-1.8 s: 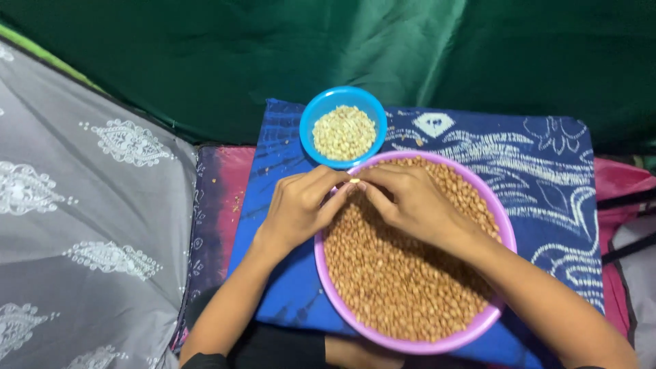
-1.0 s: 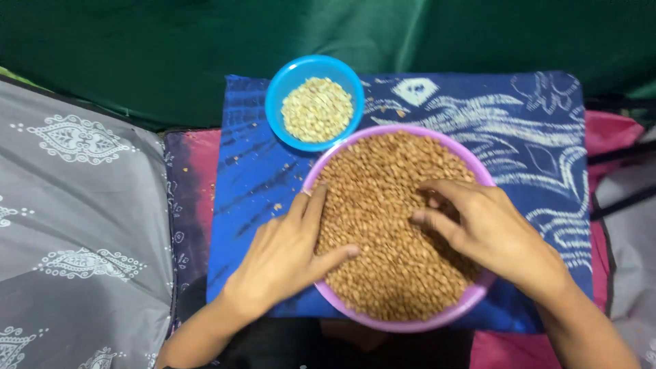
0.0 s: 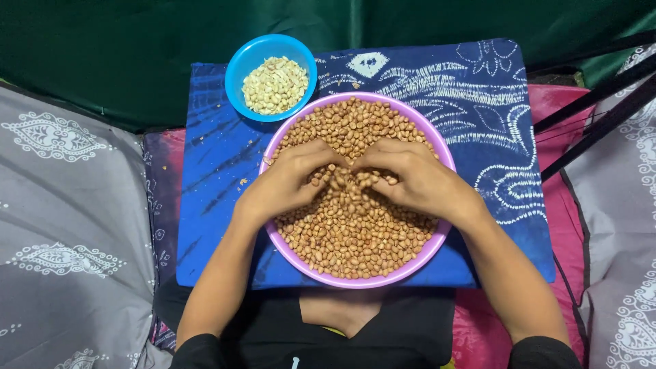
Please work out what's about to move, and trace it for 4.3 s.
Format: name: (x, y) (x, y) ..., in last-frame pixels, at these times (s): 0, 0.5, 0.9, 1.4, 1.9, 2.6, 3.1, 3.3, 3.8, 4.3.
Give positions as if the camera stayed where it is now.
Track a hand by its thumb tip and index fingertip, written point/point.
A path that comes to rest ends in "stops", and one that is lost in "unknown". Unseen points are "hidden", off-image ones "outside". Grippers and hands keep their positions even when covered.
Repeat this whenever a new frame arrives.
left hand: (323, 181)/(343, 164) (337, 180)/(334, 170) (335, 183)/(332, 168) (340, 180)/(336, 171) (338, 181)/(339, 173) (328, 169)/(342, 153) (332, 178)/(327, 175) (332, 178)/(328, 174) (338, 182)/(332, 176) (340, 185)/(337, 177)
right hand: (374, 183)/(354, 166) (362, 177)/(356, 167) (370, 181)/(364, 163) (364, 182)/(365, 175) (358, 179)/(355, 171) (368, 167)/(364, 162) (365, 170)/(362, 164) (359, 185)/(351, 170) (343, 205)/(332, 196) (341, 200)/(337, 188)

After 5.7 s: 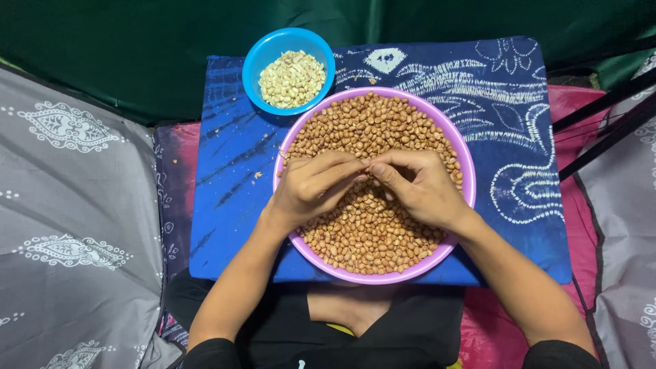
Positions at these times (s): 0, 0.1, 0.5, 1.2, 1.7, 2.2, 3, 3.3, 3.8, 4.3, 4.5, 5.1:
left hand: (361, 171)/(367, 166) (359, 170)/(364, 166) (354, 169)/(361, 168) (352, 169)/(355, 165) (355, 171)/(356, 169) (358, 175)/(357, 174) (354, 171)/(357, 166) (356, 171)/(359, 163) (354, 171)/(364, 164) (356, 171)/(362, 165) (355, 168)/(361, 166) (357, 176)/(350, 178)
right hand: (375, 164)/(363, 176) (375, 164)/(362, 175) (368, 169)/(365, 166) (370, 165)/(363, 168) (371, 169)/(366, 167) (364, 181)/(369, 174) (376, 176)/(367, 165) (373, 172)/(367, 166) (371, 170)/(367, 162) (384, 164)/(379, 167) (381, 164)/(371, 158) (370, 169)/(361, 165)

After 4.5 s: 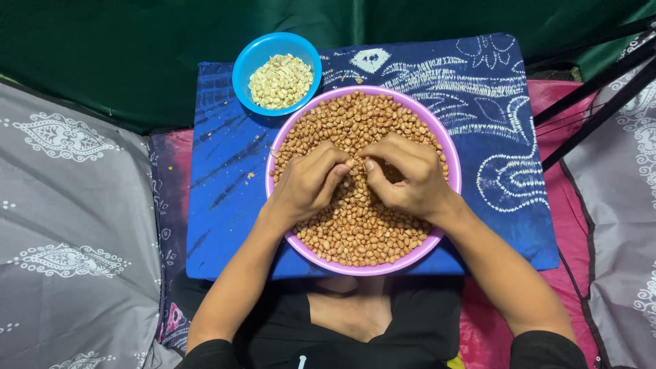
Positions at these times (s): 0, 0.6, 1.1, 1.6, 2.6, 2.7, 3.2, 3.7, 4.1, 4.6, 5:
left hand: (346, 164)/(352, 162) (349, 172)/(342, 175) (354, 171)/(344, 172) (354, 170)/(346, 170) (354, 173)/(348, 173) (354, 174)/(346, 175) (347, 173)/(345, 173) (348, 171)/(349, 174) (349, 169)/(342, 173) (351, 170)/(345, 173) (355, 171)/(348, 177)
right hand: (371, 159)/(361, 154) (361, 165)/(352, 161) (362, 165)/(358, 167) (362, 162)/(358, 165) (362, 166)/(359, 168) (363, 167)/(357, 169) (369, 165)/(355, 166) (359, 167)/(356, 167) stops

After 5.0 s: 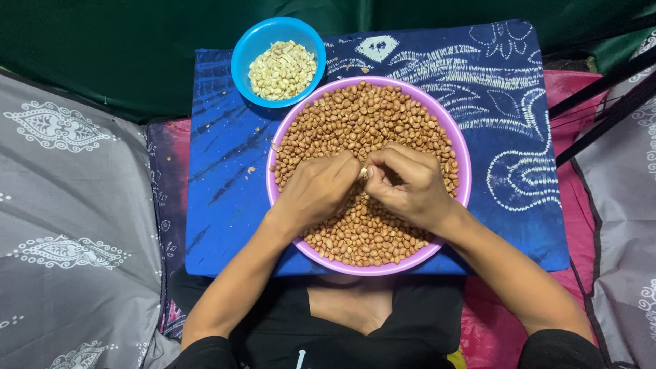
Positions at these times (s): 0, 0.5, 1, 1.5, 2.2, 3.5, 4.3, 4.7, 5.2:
peanut: (363, 171) (359, 170) (354, 166) (356, 163) (353, 159) (355, 160) (356, 162) (357, 163) (360, 169)
left hand: (360, 169)/(353, 175) (356, 173)/(346, 177) (349, 169)/(349, 173) (351, 163)/(354, 159) (348, 162)/(357, 157) (348, 161)/(353, 151) (351, 168)/(354, 163) (353, 169)/(353, 168) (354, 171)/(355, 174)
right hand: (366, 163)/(364, 168) (364, 165)/(362, 170) (380, 160)/(378, 179) (364, 166)/(361, 161) (375, 158)/(359, 157) (364, 163)/(363, 161) stops

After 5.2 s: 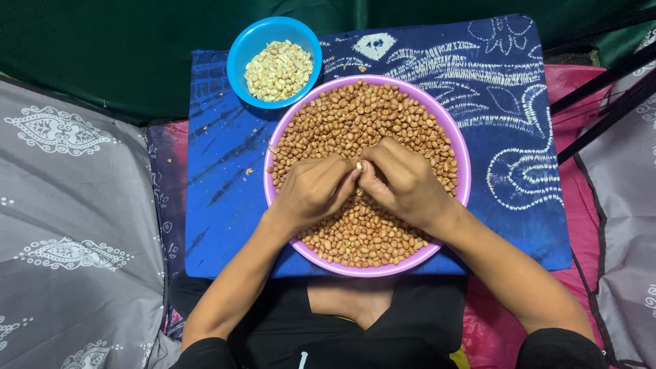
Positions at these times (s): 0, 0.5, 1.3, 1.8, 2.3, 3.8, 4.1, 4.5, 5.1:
left hand: (353, 168)/(354, 171) (347, 162)/(354, 156) (350, 167)/(356, 166) (346, 164)/(354, 160) stops

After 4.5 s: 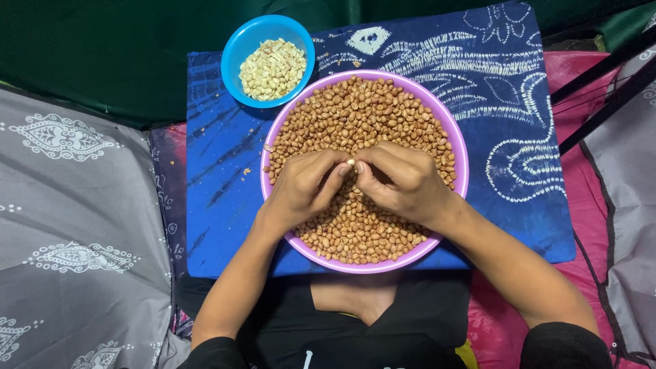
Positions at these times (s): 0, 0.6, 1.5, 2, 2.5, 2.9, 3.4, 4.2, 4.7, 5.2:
right hand: (361, 162)/(352, 160) (359, 159)/(352, 157) (368, 157)/(356, 163) (363, 166)/(357, 166) (364, 165)/(352, 166) (366, 166)/(354, 165) (362, 170)/(360, 168) (374, 150)/(380, 162) (363, 152)/(356, 154) (359, 158)/(354, 150)

